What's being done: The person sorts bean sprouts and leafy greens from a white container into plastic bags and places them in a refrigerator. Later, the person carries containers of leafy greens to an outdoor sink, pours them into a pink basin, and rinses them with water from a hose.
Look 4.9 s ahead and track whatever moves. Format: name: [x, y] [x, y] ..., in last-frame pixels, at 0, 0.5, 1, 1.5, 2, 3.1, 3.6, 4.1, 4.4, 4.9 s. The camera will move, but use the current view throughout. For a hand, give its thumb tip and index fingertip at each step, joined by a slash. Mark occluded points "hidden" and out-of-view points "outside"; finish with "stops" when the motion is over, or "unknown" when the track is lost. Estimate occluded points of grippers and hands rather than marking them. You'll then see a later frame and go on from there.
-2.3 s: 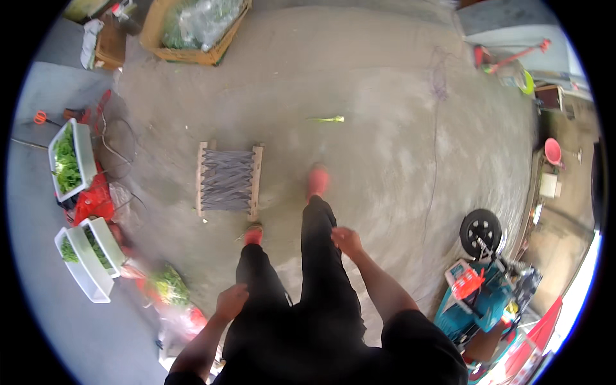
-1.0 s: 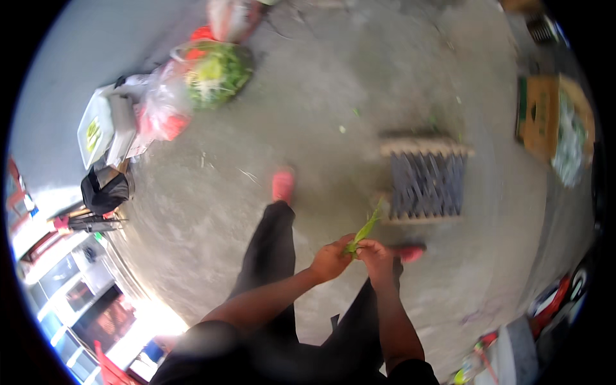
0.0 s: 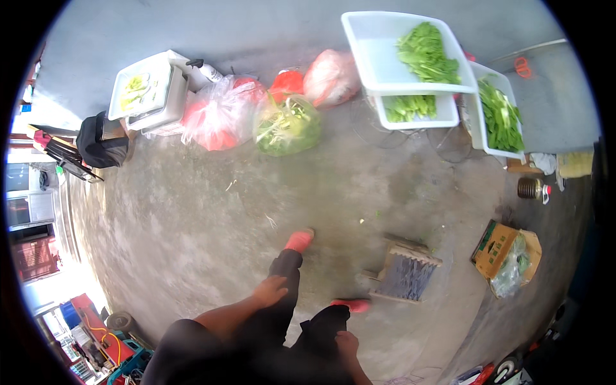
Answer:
cardboard box with green print: [506, 256] [506, 256] [506, 256] [506, 256] [506, 256] [522, 271] [561, 282] [572, 298] hidden hidden
small knotted bag of dark leafy greens: hidden [522, 260] [522, 260] [522, 260] [522, 260] [524, 259] [562, 273] [570, 295] hidden hidden
left hand: [286, 289]/[285, 276] [323, 345]/[326, 328] [358, 362]/[360, 353] [413, 373]/[421, 363] [457, 325]/[455, 322] [536, 239]/[533, 234] [573, 250]/[574, 245] unknown
right hand: [336, 337]/[340, 332] [353, 374]/[356, 368] outside/[381, 383] outside/[411, 380] [447, 363]/[447, 359] [496, 306]/[495, 307] [543, 311]/[542, 313] [552, 318]/[552, 319] [552, 335]/[551, 335] unknown

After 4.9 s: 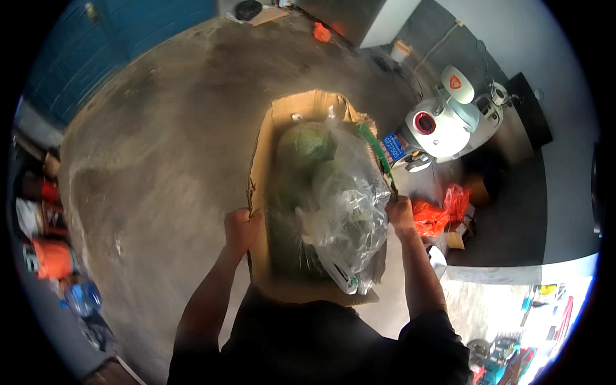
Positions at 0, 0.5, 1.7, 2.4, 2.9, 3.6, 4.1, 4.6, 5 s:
cardboard box with green print: [320, 197] [320, 111] [326, 137] [339, 128] stops
stainless steel refrigerator door: outside outside outside outside outside [188, 25] [163, 36] stops
small knotted bag of dark leafy greens: [306, 144] [312, 80] [327, 101] [356, 123] stops
left hand: [263, 221]/[251, 231] [275, 109]/[263, 119] [293, 122]/[290, 127] [292, 40]/[291, 41] outside [171, 35]/[169, 36] [132, 65]/[129, 68] [121, 68]/[120, 71] [120, 67]/[120, 70]
right hand: [388, 210]/[386, 215] [379, 121]/[378, 124] [372, 166]/[370, 169] [340, 194]/[336, 196] [307, 113]/[304, 117] [275, 42]/[273, 46] outside outside outside

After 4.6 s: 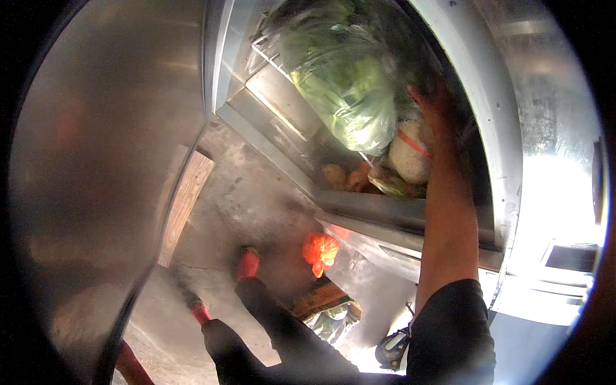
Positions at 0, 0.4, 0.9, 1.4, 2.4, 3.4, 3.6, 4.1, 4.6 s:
stainless steel refrigerator door: [111, 178] [112, 173] [108, 206] [149, 208] [111, 156] [122, 171] [123, 170] [113, 169] [111, 180]
small clear bag with green vegetable: hidden [426, 118] [280, 277] [306, 274] [317, 273] stops
large clear bag of leafy greens: [339, 82] [339, 82] [339, 82] [339, 82] [339, 82] [330, 85] [339, 85] [321, 93] [334, 159]
left hand: [110, 333]/[106, 326] [102, 323]/[99, 314] [102, 324]/[99, 313] [125, 323]/[118, 311] [121, 308]/[116, 304] [124, 321]/[121, 315] [122, 316]/[118, 310] [124, 313]/[119, 308] [134, 308]/[131, 299]
right hand: [410, 95]/[437, 73] [440, 123]/[447, 109] [292, 278]/[295, 269] [317, 277]/[322, 278] [375, 160]/[372, 156] [382, 50]/[395, 46] [401, 45]/[405, 37] [384, 53]/[395, 43] [365, 106]/[385, 94]

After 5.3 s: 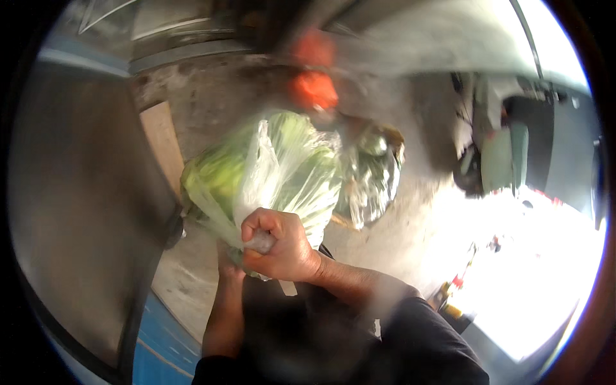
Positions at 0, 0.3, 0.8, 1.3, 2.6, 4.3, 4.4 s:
large clear bag of leafy greens: [265, 178] [322, 207] [358, 211] [355, 201] [371, 172] [362, 181] [362, 180]
small knotted bag of dark leafy greens: [373, 143] [373, 143] [373, 143] [373, 143] [421, 208] [374, 132] [374, 132]
left hand: [234, 232]/[244, 220] [247, 246]/[240, 234] [338, 250]/[330, 228] [358, 243]/[355, 227] [369, 174]/[365, 172] [356, 175]/[348, 156] [354, 174]/[347, 155]
right hand: [250, 252]/[250, 236] [325, 266]/[330, 260] [362, 255]/[367, 249] [397, 168]/[399, 161] [422, 221]/[424, 218] [381, 191]/[384, 187] [385, 190]/[384, 187]

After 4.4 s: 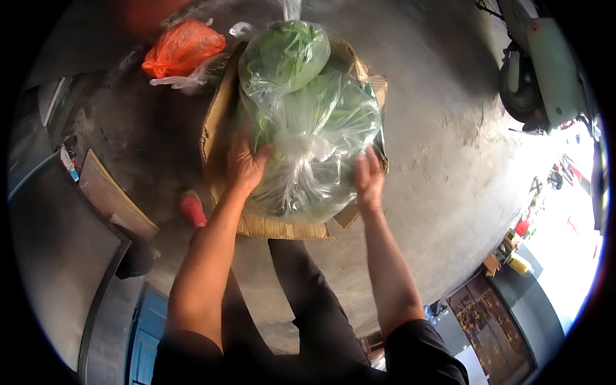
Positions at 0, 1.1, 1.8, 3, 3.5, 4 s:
cardboard box with green print: [291, 144] [303, 138] [298, 141] [234, 211] [216, 203] [222, 215]
large clear bag of leafy greens: [308, 149] [305, 158] [305, 158] [260, 219] [241, 210] [229, 207]
small knotted bag of dark leafy greens: [286, 57] [286, 57] [286, 57] [171, 115] [101, 134] [98, 141]
left hand: [273, 147]/[251, 119] [259, 120]/[258, 82] [216, 142]/[215, 121] [188, 267]/[186, 273] [192, 287]/[191, 289] [187, 296]/[185, 297]
right hand: [360, 156]/[363, 147] [382, 137]/[390, 125] [387, 119]/[393, 116] [379, 200]/[384, 190] [372, 128]/[353, 116] [397, 84]/[349, 80]

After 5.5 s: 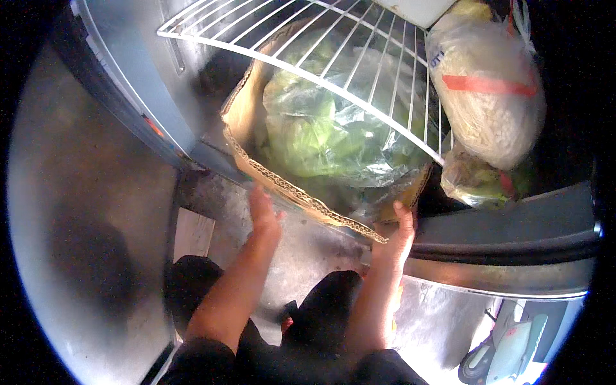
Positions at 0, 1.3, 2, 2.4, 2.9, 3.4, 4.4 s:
cardboard box with green print: [325, 144] [348, 120] [358, 118] [343, 113] [352, 123] [343, 123] [339, 125]
large clear bag of leafy greens: [342, 125] [361, 52] [382, 57] [381, 67] [381, 82] [380, 96] [376, 87]
left hand: [252, 182]/[263, 185] [314, 143]/[323, 154] [324, 136]/[334, 148] [304, 134]/[287, 133] [328, 142]/[292, 133] [326, 151]/[294, 141] [330, 151]/[296, 137]
right hand: [400, 204]/[404, 194] [407, 152]/[420, 149] [410, 140]/[431, 134] [334, 157]/[348, 141] [377, 116]/[391, 105] [367, 155]/[376, 155] [346, 129]/[354, 123]

